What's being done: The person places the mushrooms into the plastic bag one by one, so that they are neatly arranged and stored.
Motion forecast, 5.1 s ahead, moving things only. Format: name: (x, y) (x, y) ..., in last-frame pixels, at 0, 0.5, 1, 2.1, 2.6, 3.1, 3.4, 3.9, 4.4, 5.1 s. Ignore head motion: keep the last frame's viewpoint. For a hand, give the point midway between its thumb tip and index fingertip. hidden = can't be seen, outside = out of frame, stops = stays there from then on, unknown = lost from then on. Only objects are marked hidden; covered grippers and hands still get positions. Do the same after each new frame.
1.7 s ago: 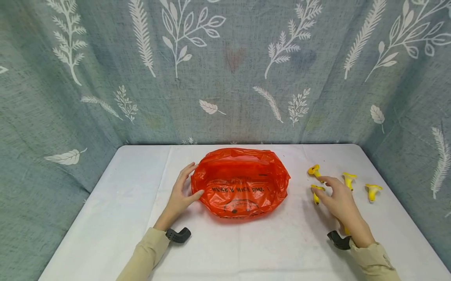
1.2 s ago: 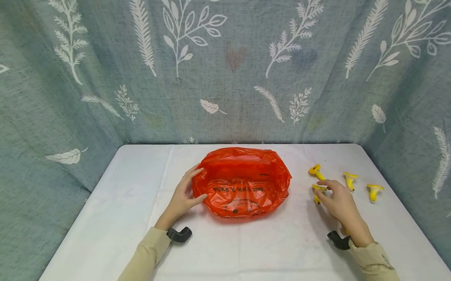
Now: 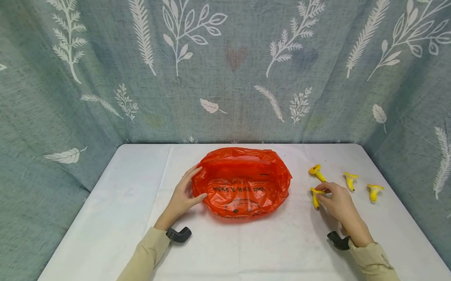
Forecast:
yellow chanterelle mushroom: (316, 197) (315, 198) (314, 198) (304, 191) (299, 186) (290, 182) (282, 181) (268, 179) (255, 178) (242, 177)
right hand: (306, 193) (306, 194) (306, 193) (297, 186) (293, 180) (284, 177) (276, 176) (261, 174) (249, 173) (235, 173)

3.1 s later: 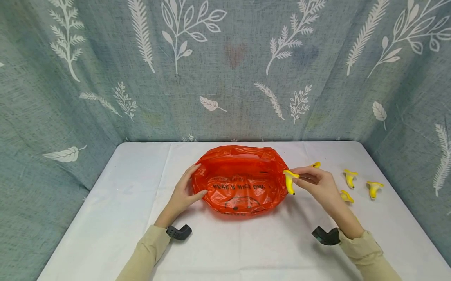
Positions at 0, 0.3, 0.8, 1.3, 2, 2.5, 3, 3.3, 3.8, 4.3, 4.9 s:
yellow chanterelle mushroom: (290, 180) (282, 179) (269, 177) (256, 176) (242, 175) (233, 171) (227, 169) (225, 166) (223, 164) stops
right hand: (284, 175) (276, 174) (261, 172) (249, 171) (235, 171) (226, 167) (219, 165) (218, 162) (215, 160) stops

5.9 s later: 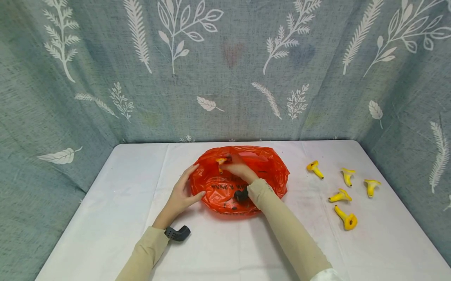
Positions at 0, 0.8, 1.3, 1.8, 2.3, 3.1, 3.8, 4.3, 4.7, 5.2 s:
right hand: (213, 162) (211, 162) (210, 165) (214, 169) (220, 169) (241, 157) (304, 136) (306, 150) (303, 164) (305, 166)

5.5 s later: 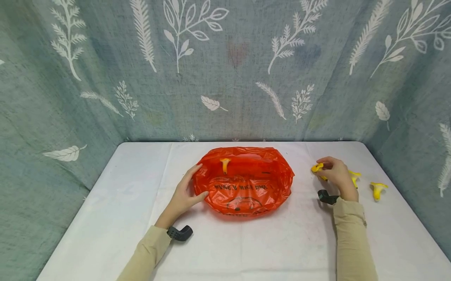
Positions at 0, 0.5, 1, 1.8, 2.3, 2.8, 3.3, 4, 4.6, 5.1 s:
yellow chanterelle mushroom: (319, 170) (319, 170) (319, 168) (321, 157) (318, 151) (308, 149) (301, 150) (290, 152) (280, 155) (272, 158)
right hand: (307, 167) (307, 167) (307, 165) (310, 152) (307, 147) (298, 146) (290, 147) (279, 150) (270, 153) (261, 157)

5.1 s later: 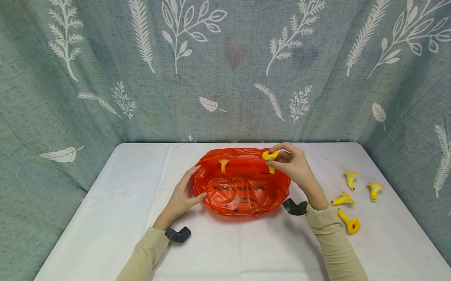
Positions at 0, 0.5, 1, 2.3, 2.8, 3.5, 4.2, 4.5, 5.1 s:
yellow chanterelle mushroom: (271, 159) (261, 165) (250, 171) (236, 170) (234, 166) stops
right hand: (260, 157) (249, 163) (239, 170) (227, 165) stops

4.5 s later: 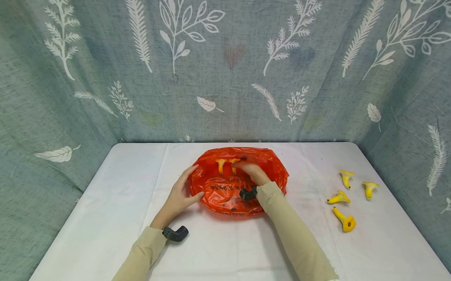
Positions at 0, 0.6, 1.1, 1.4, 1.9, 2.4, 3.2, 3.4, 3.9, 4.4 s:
right hand: (225, 162) (223, 162) (222, 162) (224, 162) (226, 166) (228, 179) (274, 168) (288, 163) (320, 153) (336, 158)

